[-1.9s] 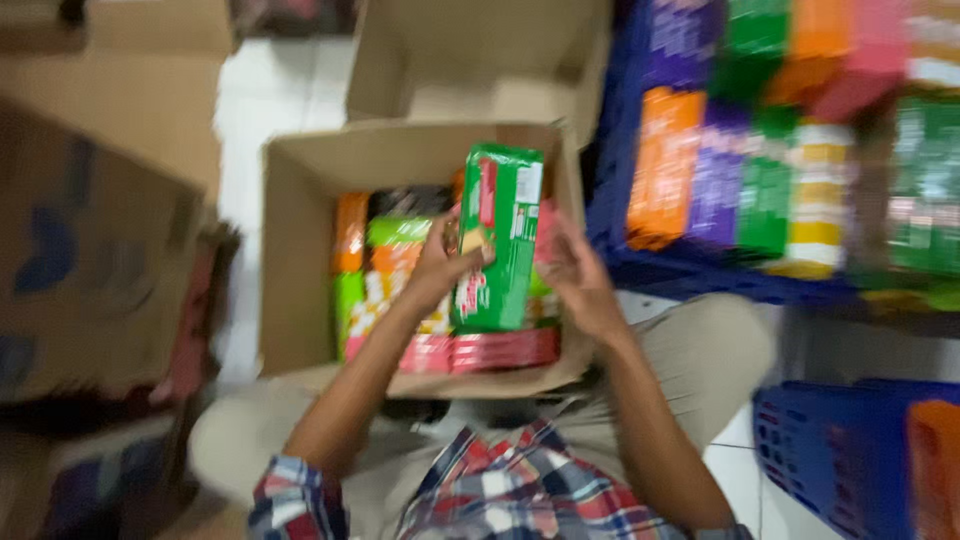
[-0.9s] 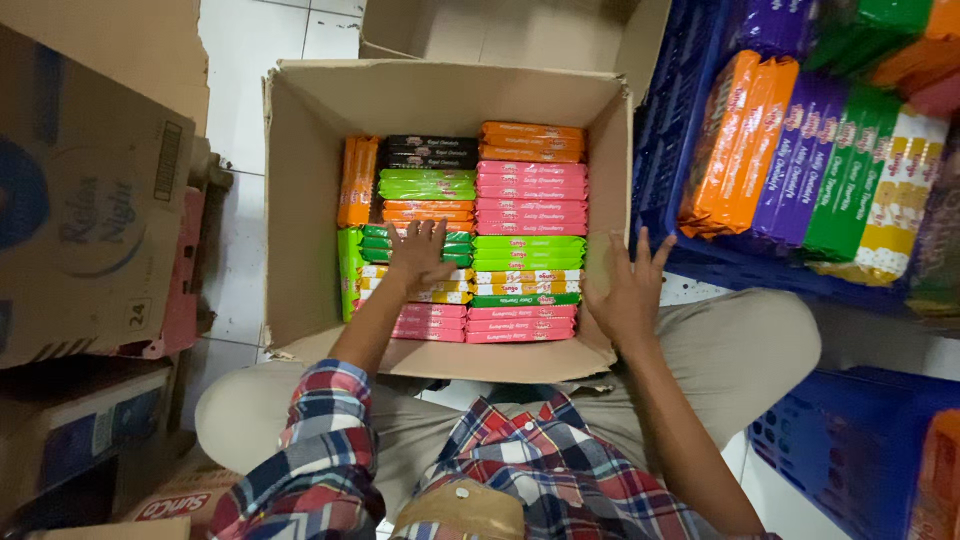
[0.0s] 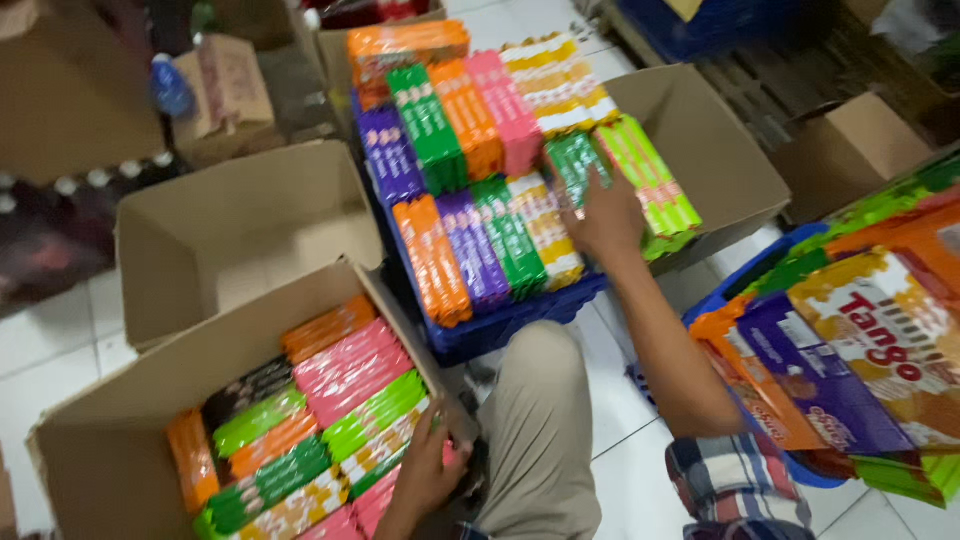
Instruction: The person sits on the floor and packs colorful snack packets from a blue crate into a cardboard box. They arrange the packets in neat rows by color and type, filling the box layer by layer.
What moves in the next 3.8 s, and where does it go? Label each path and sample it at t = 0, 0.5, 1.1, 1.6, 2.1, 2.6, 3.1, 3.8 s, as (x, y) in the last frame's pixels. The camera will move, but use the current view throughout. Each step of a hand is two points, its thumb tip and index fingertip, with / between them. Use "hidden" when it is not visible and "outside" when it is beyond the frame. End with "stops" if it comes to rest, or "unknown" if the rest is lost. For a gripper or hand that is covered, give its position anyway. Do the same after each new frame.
dark green wafer packet bunch: (576, 172) (565, 216) (262, 395) (226, 452) (247, 446) stops
lime green wafer packet bunch: (650, 183) (650, 183) (650, 183) (650, 183) (650, 183) (650, 183) (624, 161) (415, 340)
left hand: (467, 447)/(462, 425) (451, 431)/(448, 406) (286, 427)/(242, 395) (227, 466)/(236, 429) (306, 429)/(274, 410) (403, 411)/(381, 376) (453, 438)/(451, 414) (409, 392)/(385, 343)
right hand: (561, 200)/(595, 166) (560, 233)/(583, 175) (353, 400)/(349, 342) (384, 413)/(378, 376) (387, 415)/(383, 376) (422, 362)/(427, 319) (607, 189)/(636, 133) (424, 354)/(433, 283)

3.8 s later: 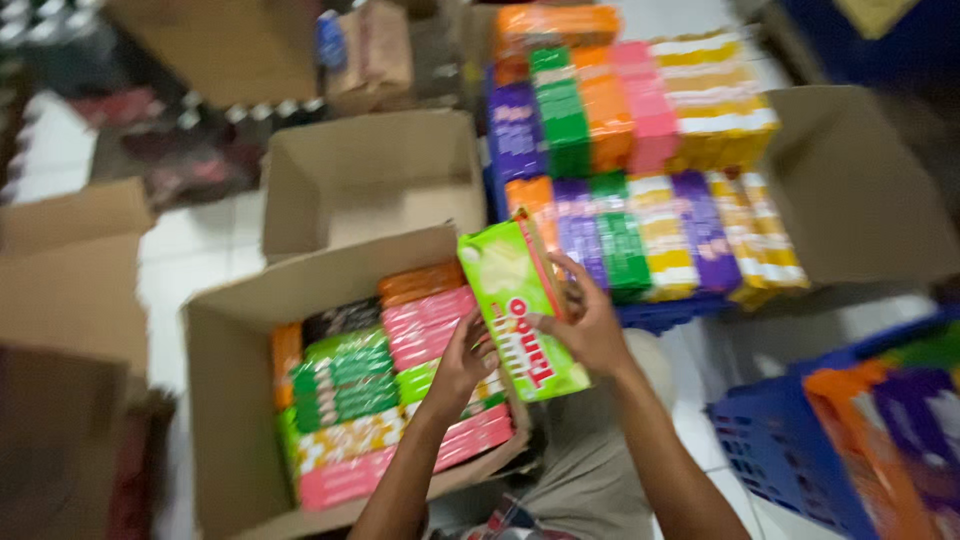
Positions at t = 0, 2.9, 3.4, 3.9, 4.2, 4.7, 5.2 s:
lime green wafer packet bunch: (522, 307) (340, 329) stops
dark green wafer packet bunch: (561, 111) (562, 90) (380, 301) (319, 306) (342, 299) stops
left hand: (501, 354)/(486, 304) (450, 391)/(439, 361) (387, 315)/(378, 293) (317, 326)/(312, 287) (341, 298)/(346, 280) (386, 306)/(354, 282) (473, 318)/(464, 279)
right hand: (528, 323)/(550, 259) (552, 101)/(585, 59) (405, 317)/(419, 256) (466, 352)/(468, 314) (466, 351)/(467, 315) (466, 353)/(467, 317) (473, 324)/(476, 293)

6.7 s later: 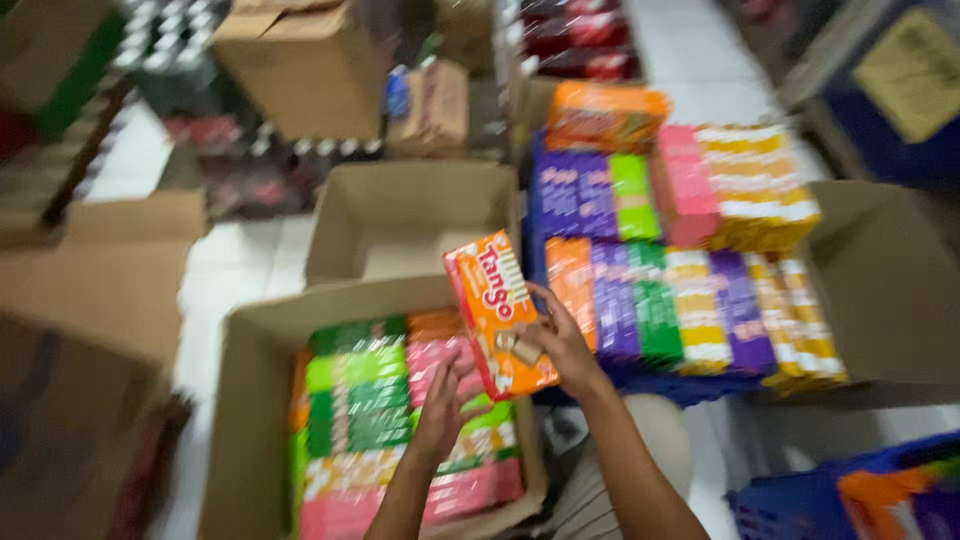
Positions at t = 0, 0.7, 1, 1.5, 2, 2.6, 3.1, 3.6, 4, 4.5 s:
orange wafer packet bunch: (501, 315) (279, 403) (287, 446) (286, 450) (283, 455) stops
pink wafer packet bunch: (686, 183) (686, 183) (686, 183) (686, 183) (686, 183) (686, 183) (686, 183) (677, 156) (673, 179) (408, 344)
left hand: (454, 375)/(461, 350) (307, 432)/(265, 417) (316, 467)/(274, 461) (294, 463)/(270, 460) (323, 435)/(316, 424) (405, 429)/(398, 404) (535, 440)/(531, 405) (541, 444)/(531, 410) (537, 443)/(530, 406) (426, 364)/(407, 342)
right hand: (518, 332)/(523, 289) (476, 423)/(485, 389) (478, 424)/(485, 392) (482, 422)/(491, 390) (484, 418)/(494, 390) (484, 415)/(490, 387) (656, 218)/(680, 197) (648, 197)/(667, 167) (670, 182)/(702, 155) (452, 373)/(452, 325)

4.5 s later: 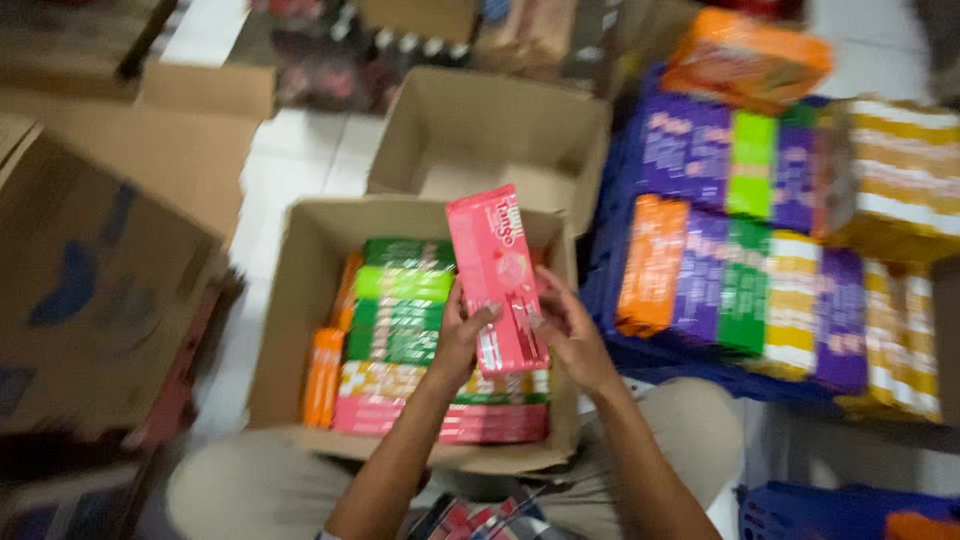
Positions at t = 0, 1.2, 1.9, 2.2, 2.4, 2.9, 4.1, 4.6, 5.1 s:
pink wafer packet bunch: (497, 280) (352, 272) (350, 261) stops
yellow and white wafer packet bunch: (885, 177) (885, 177) (885, 177) (885, 177) (902, 155) (892, 167) (513, 412) stops
yellow and white wafer packet bunch: (936, 180) (936, 180) (936, 180) (936, 180) (936, 180) (936, 180) (936, 180) (936, 180) (886, 168)
left hand: (501, 303)/(482, 274) (382, 292)/(355, 276) (606, 387)/(609, 340) (588, 398)/(601, 356) (588, 401)/(594, 362) (602, 400)/(605, 370) (503, 439)/(521, 399) (588, 433)/(605, 414) (581, 433)/(602, 420)
right hand: (531, 320)/(538, 270) (550, 346)/(558, 317) (757, 262)/(780, 256) (859, 176)/(943, 145) (854, 182)/(899, 156) (883, 177)/(922, 156) (571, 364)/(589, 327) (804, 256)/(820, 257) (856, 193)/(924, 162)

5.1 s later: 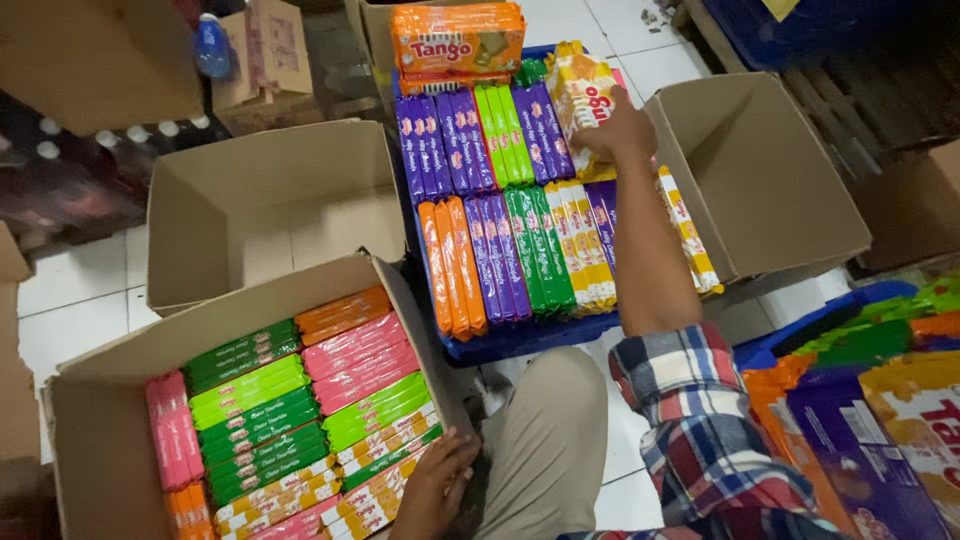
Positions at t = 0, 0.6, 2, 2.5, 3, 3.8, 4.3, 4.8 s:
yellow and white wafer packet bunch: (588, 108) (382, 361) hidden hidden hidden (381, 445) stops
orange wafer packet bunch: (463, 33) (463, 33) (463, 33) (448, 38) (416, 101) (347, 395) (372, 406) (368, 400)
left hand: (466, 470)/(480, 446) (417, 417)/(349, 359) (461, 393)/(458, 363) unknown
right hand: (576, 139)/(612, 91) (396, 451)/(428, 355) (460, 95)/(466, 51) (461, 50)/outside (459, 136)/(431, 65) (430, 385)/(439, 338) (452, 402)/(456, 371) (447, 410)/(446, 378)

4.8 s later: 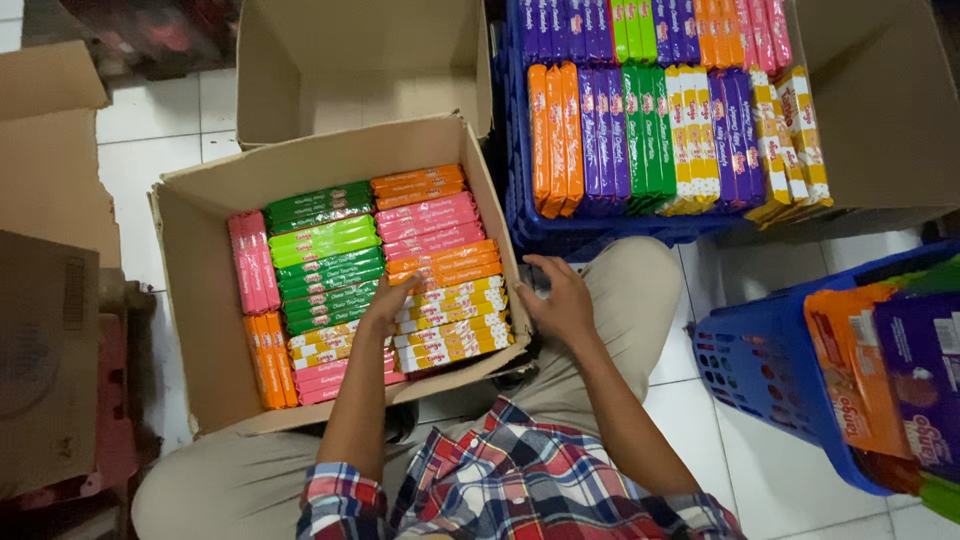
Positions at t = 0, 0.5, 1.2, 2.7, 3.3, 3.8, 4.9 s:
orange wafer packet bunch: (555, 138) (555, 138) (551, 134) (556, 163) (553, 170) (514, 214) (442, 238)
left hand: (425, 275)/(398, 274) (427, 289)/(378, 270) (460, 323)/(433, 292) (474, 343)/(456, 310) (471, 347)/(454, 315) (491, 257)/(494, 235) (482, 263)/(463, 225)
right hand: (521, 285)/(524, 255) (519, 172)/(555, 130) (528, 148)/(576, 115) (564, 202)/(562, 198) (529, 191)/(559, 144) (532, 243)/(549, 183) (573, 191)/(600, 162)

